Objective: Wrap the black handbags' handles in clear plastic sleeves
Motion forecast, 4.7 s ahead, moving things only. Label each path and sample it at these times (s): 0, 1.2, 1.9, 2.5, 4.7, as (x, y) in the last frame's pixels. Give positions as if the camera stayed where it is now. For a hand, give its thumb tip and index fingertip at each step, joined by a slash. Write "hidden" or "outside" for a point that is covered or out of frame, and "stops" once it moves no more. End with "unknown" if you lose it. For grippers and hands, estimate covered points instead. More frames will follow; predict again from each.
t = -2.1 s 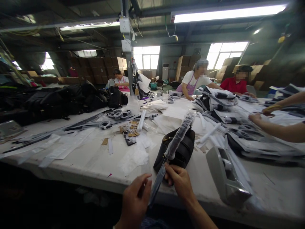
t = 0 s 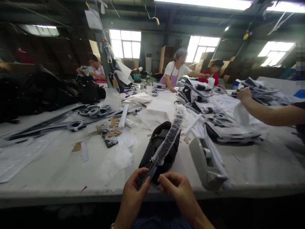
black handbag with plastic-sleeved handle: (161, 151) (162, 148) (164, 149) (162, 151) (177, 159)
piece of clear tape: (160, 183) (150, 176) (152, 175) (151, 173) hidden
left hand: (151, 176)/(149, 171) (150, 176)/(147, 183) (151, 177)/(150, 182) (149, 176)/(150, 179) (152, 165)/(148, 151)
right hand: (160, 176)/(159, 184) (150, 172)/(147, 176) (151, 178)/(149, 182) (150, 180)/(141, 174) unknown

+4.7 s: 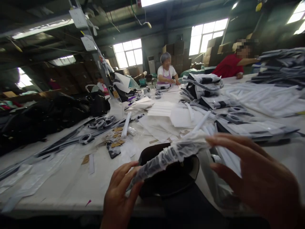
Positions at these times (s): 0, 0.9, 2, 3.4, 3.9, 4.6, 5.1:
black handbag with plastic-sleeved handle: (169, 175) (123, 227) (150, 180) (148, 180) (151, 184) (152, 185) (150, 184)
left hand: (139, 184)/(135, 167) (107, 151)/(113, 149) (162, 150)/(163, 147) unknown

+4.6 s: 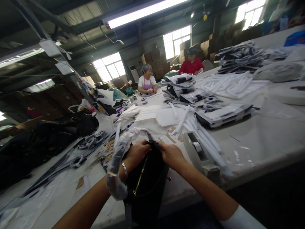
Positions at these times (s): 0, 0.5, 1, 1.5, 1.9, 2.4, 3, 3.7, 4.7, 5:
black handbag with plastic-sleeved handle: (145, 184) (144, 184) (144, 184) (145, 184) (146, 186) (150, 181) (155, 167) (154, 170) (159, 150) (159, 150)
left hand: (151, 149)/(152, 149) (152, 148)/(149, 151) (151, 148)/(152, 147) (151, 153)/(152, 152) (153, 155)/(151, 155) (145, 165)/(151, 160) (131, 195)/(131, 184) (121, 201)/(123, 184) (104, 154)/(106, 153) (124, 132)/(124, 132)
right hand: (162, 149)/(156, 144) (161, 150)/(155, 144) (162, 150)/(156, 143) (162, 149)/(156, 145) (161, 150)/(155, 147) (162, 153)/(159, 152) (155, 153)/(155, 150) (131, 198)/(128, 195) unknown

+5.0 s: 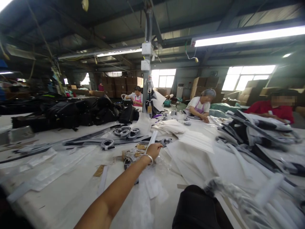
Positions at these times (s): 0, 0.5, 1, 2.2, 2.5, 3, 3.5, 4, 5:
black handbag with plastic-sleeved handle: (203, 210) (203, 210) outside outside outside outside outside outside outside
coiled strap in clear plastic: (166, 142) (165, 136) (155, 196) hidden hidden hidden hidden hidden hidden
left hand: (163, 148)/(162, 147) (168, 138)/(167, 136) (142, 165)/(152, 173) unknown

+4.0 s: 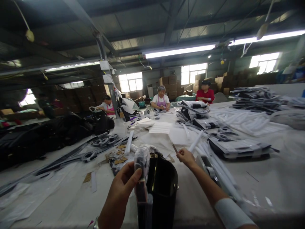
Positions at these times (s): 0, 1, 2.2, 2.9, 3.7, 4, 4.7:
black handbag with plastic-sleeved handle: (157, 190) (155, 195) (159, 189) (159, 183) (158, 182) (157, 181) (156, 179)
coiled strap in clear plastic: (141, 167) (153, 167) (152, 177) (150, 176) (153, 181) (156, 178) (159, 176)
small white paper strip: (175, 149) (158, 168) (153, 188) (150, 191) (150, 191) (152, 187) (154, 185)
left hand: (142, 168)/(142, 164) (153, 170)/(152, 162) (154, 181)/(152, 172) (152, 186)/(146, 182) (149, 190)/(151, 182) (150, 192)/(151, 181) (154, 202)/(157, 183)
right hand: (176, 152)/(177, 151) (157, 173)/(153, 175) (161, 173)/(152, 179) (153, 187)/(151, 178) (153, 187)/(155, 187) (154, 186)/(155, 188) (155, 187)/(157, 190)

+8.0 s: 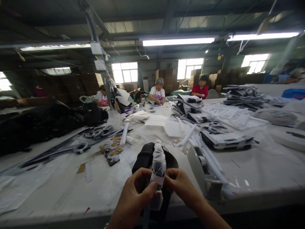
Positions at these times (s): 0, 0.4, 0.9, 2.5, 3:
black handbag with plastic-sleeved handle: (155, 176) (151, 175) (152, 175) (157, 166) (157, 166)
coiled strap in clear plastic: (156, 177) (155, 181) (156, 180) (154, 158) (154, 158)
small white paper strip: (157, 179) (161, 177) (163, 168) (157, 145) (157, 145)
piece of clear tape: (159, 180) (161, 177) (163, 168) hidden hidden
left hand: (159, 181)/(157, 180) (162, 183)/(156, 177) (160, 183)/(157, 173) (125, 133)/(123, 133) (117, 112)/(115, 114)
right hand: (160, 175)/(164, 184) (163, 176)/(169, 152) (167, 164)/(168, 149) unknown

